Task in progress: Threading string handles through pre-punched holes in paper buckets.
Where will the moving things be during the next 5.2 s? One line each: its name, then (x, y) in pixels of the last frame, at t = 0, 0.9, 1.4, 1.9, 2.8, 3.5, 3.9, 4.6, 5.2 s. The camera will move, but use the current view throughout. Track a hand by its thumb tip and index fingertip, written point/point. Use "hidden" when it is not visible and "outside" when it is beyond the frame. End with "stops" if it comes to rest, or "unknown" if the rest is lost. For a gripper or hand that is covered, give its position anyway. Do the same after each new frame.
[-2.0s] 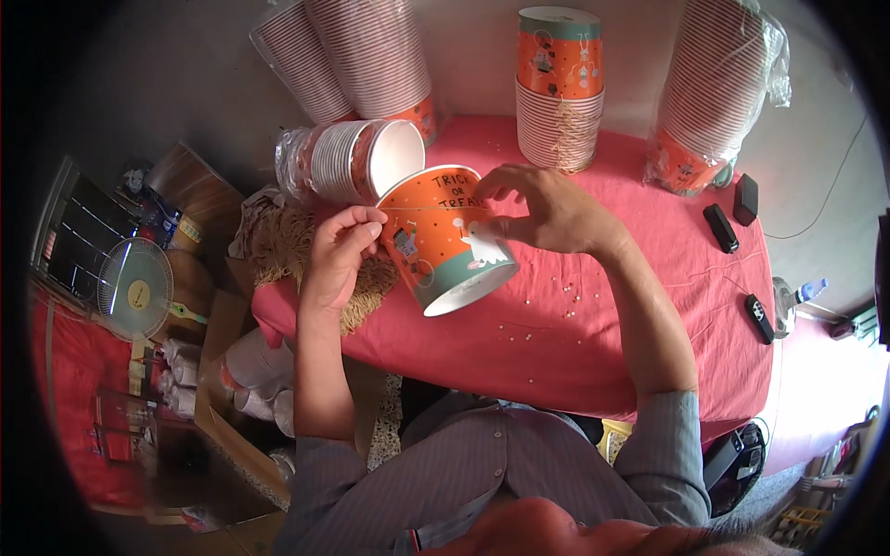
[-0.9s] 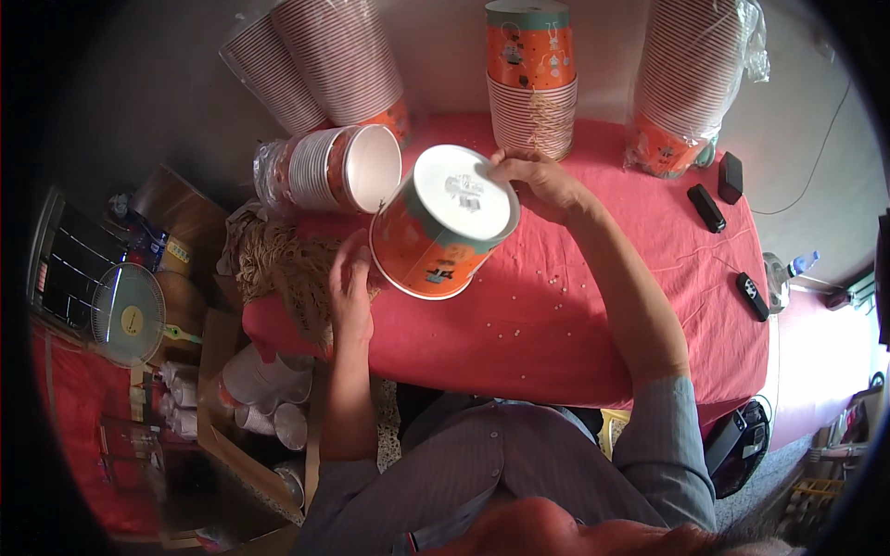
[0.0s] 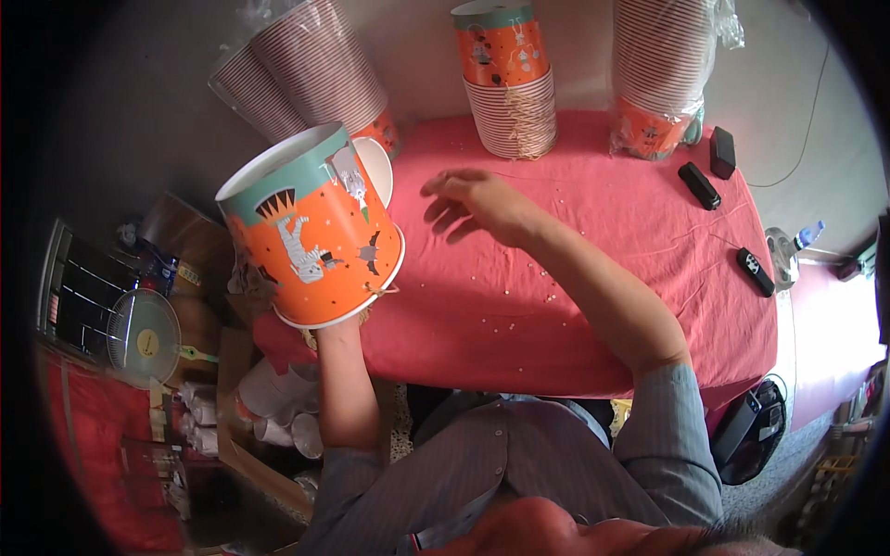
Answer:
orange Halloween paper bucket: (314, 229) (353, 274) (365, 248) (504, 16) (501, 40) (520, 35) (491, 44) stops
orange Halloween paper bucket: (374, 167) (374, 167) (374, 167) (374, 167) (374, 167) (374, 167) (374, 167) (356, 174) (364, 172)
left hand: (336, 256)/(350, 234) (334, 288)/(331, 268) (339, 275)/(325, 259) (389, 311)/(389, 300) (399, 316)/(398, 304) (403, 311)/(401, 300) (399, 313)/(398, 304) (341, 199)/(331, 181) (355, 198)/(340, 179)
right hand: (434, 180)/(426, 194) (412, 216)/(399, 218) (408, 183)/(397, 197) outside outside/(526, 11) outside/(543, 1) (488, 10)/outside (358, 212)/(368, 219) (368, 213)/(383, 215)

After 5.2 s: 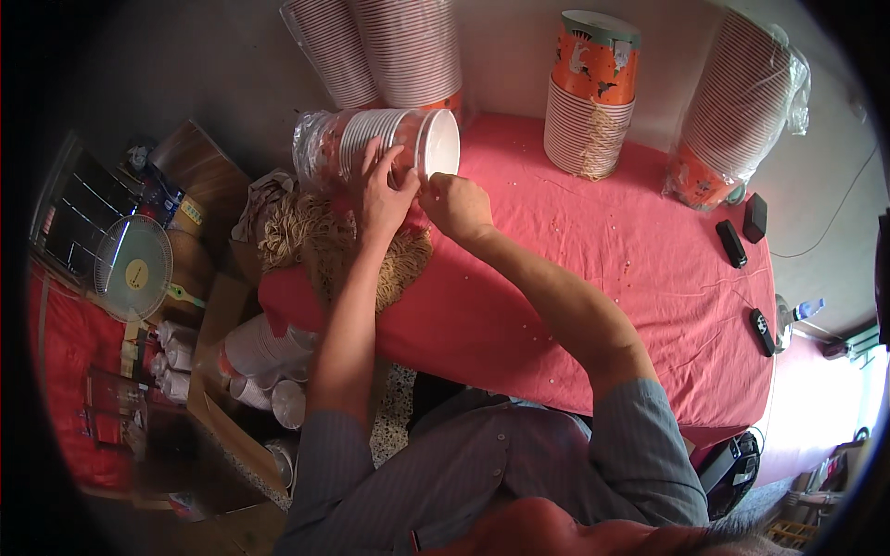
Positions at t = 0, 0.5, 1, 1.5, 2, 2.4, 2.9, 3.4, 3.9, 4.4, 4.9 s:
orange Halloween paper bucket: (432, 147) (462, 153) (490, 196) stops
tan string handle: hidden hidden hidden hidden hidden hidden hidden (441, 264) (458, 237) (516, 231) (552, 186)
left hand: (413, 172)/(402, 148) (403, 171)/(393, 151) (368, 244)/(366, 239) (365, 251)/(363, 246) (360, 255)/(358, 251) (357, 255)/(356, 249) (367, 256)/(362, 250) (447, 283)/(442, 278) (457, 270)/(453, 262) (488, 288)/(488, 276) (497, 242)/(504, 223)
right hand: (424, 190)/(436, 196) (496, 177)/(500, 171) (547, 199)/(531, 192) (530, 203)/(519, 188) (504, 234)/(495, 217) (486, 262)/(474, 242) (459, 292)/(444, 280) (452, 259)/(443, 264) (462, 247)/(453, 256) (540, 171)/(521, 181) (569, 153)/(558, 148)

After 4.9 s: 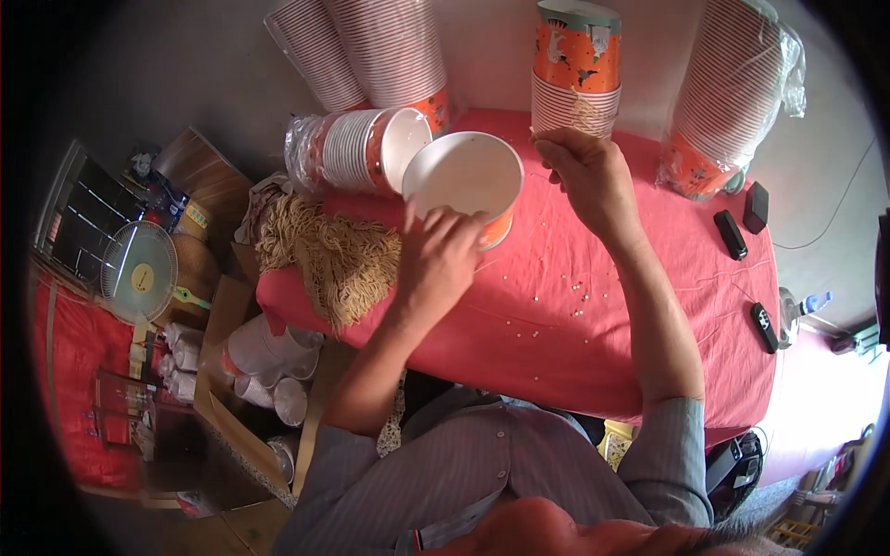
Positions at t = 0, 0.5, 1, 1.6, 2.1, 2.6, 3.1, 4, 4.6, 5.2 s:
orange Halloween paper bucket: (464, 188) (456, 193) (442, 208) (440, 211) (441, 208) (444, 211) (440, 214) (448, 217) (445, 224) (460, 217)
tan string handle: (530, 178) (545, 220) (482, 268) (479, 266) (493, 259) (501, 256) (502, 255) (479, 181) (480, 170) (524, 188)
left hand: (477, 236)/(483, 217) (501, 224)/(479, 198) (421, 239)/(418, 232) (432, 249)/(426, 237) (452, 247)/(449, 234) (468, 211)/(469, 196) (469, 206)/(472, 199) (475, 190)/(477, 163) (471, 171)/(475, 177) (509, 190)/(511, 188)
right hand: (545, 143)/(535, 139) (542, 156)/(538, 150) (490, 205)/(486, 205) (489, 212)/(484, 207) (492, 209)/(489, 208) (498, 209)/(495, 206) (494, 213)/(493, 211) (489, 187)/(478, 194) (499, 190)/(488, 180) (531, 166)/(522, 162)

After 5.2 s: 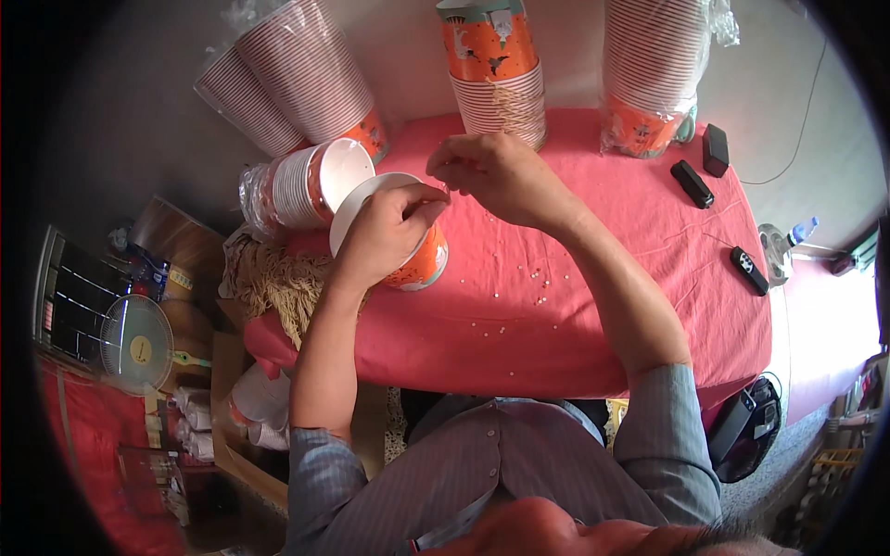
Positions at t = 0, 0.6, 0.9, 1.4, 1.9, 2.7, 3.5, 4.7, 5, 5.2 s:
tan string handle: (451, 193) (450, 189) (460, 179) (437, 183) (443, 174) (442, 206) (431, 203) (437, 213) stops
left hand: (437, 199)/(441, 196) (451, 209)/(450, 213) (430, 198)/(435, 211) unknown
right hand: (448, 171)/(441, 169) (452, 158)/(440, 156) (482, 135)/(485, 125) (449, 189)/(452, 177) (469, 155)/(474, 153) (443, 187)/(442, 187) (443, 200)/(439, 189) (447, 195)/(440, 190) (448, 204)/(441, 201) (451, 208)/(444, 204)

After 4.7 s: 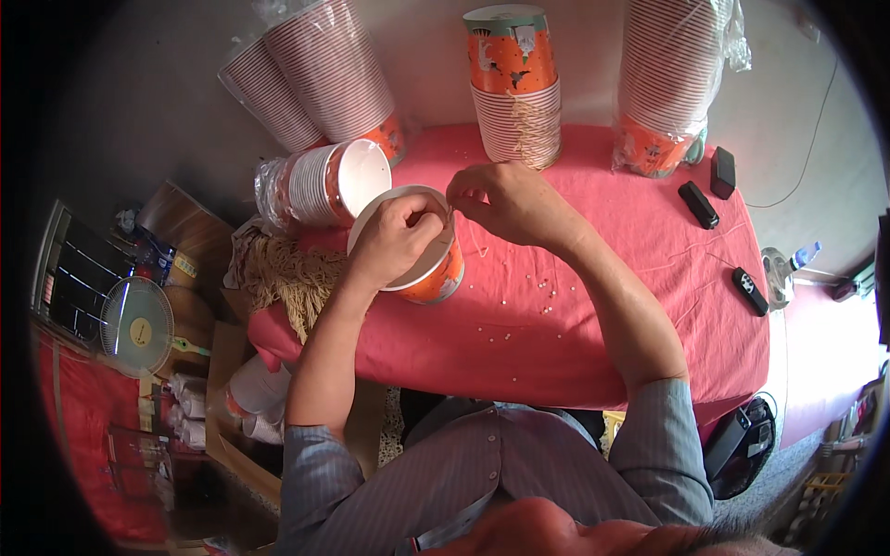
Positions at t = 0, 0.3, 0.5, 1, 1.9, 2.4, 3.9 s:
right hand: (465, 201)/(458, 196) (465, 210)/(457, 207) (467, 213)/(461, 209) (467, 213)/(463, 209) (468, 210)/(463, 203) (467, 224)/(458, 208) (478, 208)/(470, 204)

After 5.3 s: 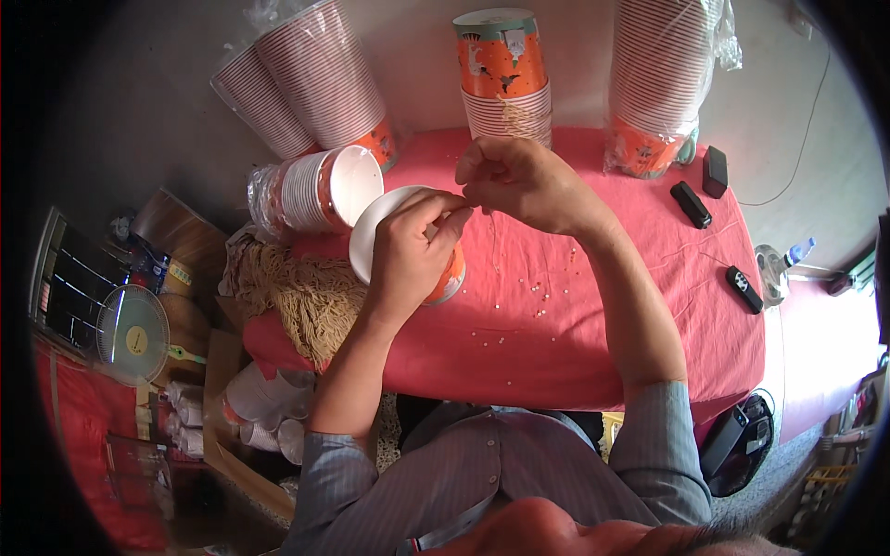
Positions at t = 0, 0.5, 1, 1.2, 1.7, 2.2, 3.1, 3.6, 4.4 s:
orange Halloween paper bucket: (407, 245) (413, 243) (409, 240) (410, 233) (406, 228) (405, 222) (400, 230) (400, 230) (409, 231)
tan string handle: (473, 206) (469, 187) (506, 172) (529, 165) (520, 162) (517, 151) (433, 205) (401, 228) (438, 206)
left hand: (467, 218)/(463, 208) (457, 218)/(453, 213) (456, 233)/(452, 237) (461, 240)/(455, 246) (455, 230)/(448, 228) (455, 237)/(450, 232) (430, 236)/(437, 228) (395, 235)/(395, 220) (358, 219)/(360, 216)
right hand: (472, 191)/(467, 187) (473, 162)/(474, 161) (593, 96)/(585, 78) (636, 95)/(630, 72) (675, 117)/(643, 75) (666, 136)/(655, 85) (442, 173)/(432, 166) (409, 231)/(402, 209) (442, 210)/(444, 204)

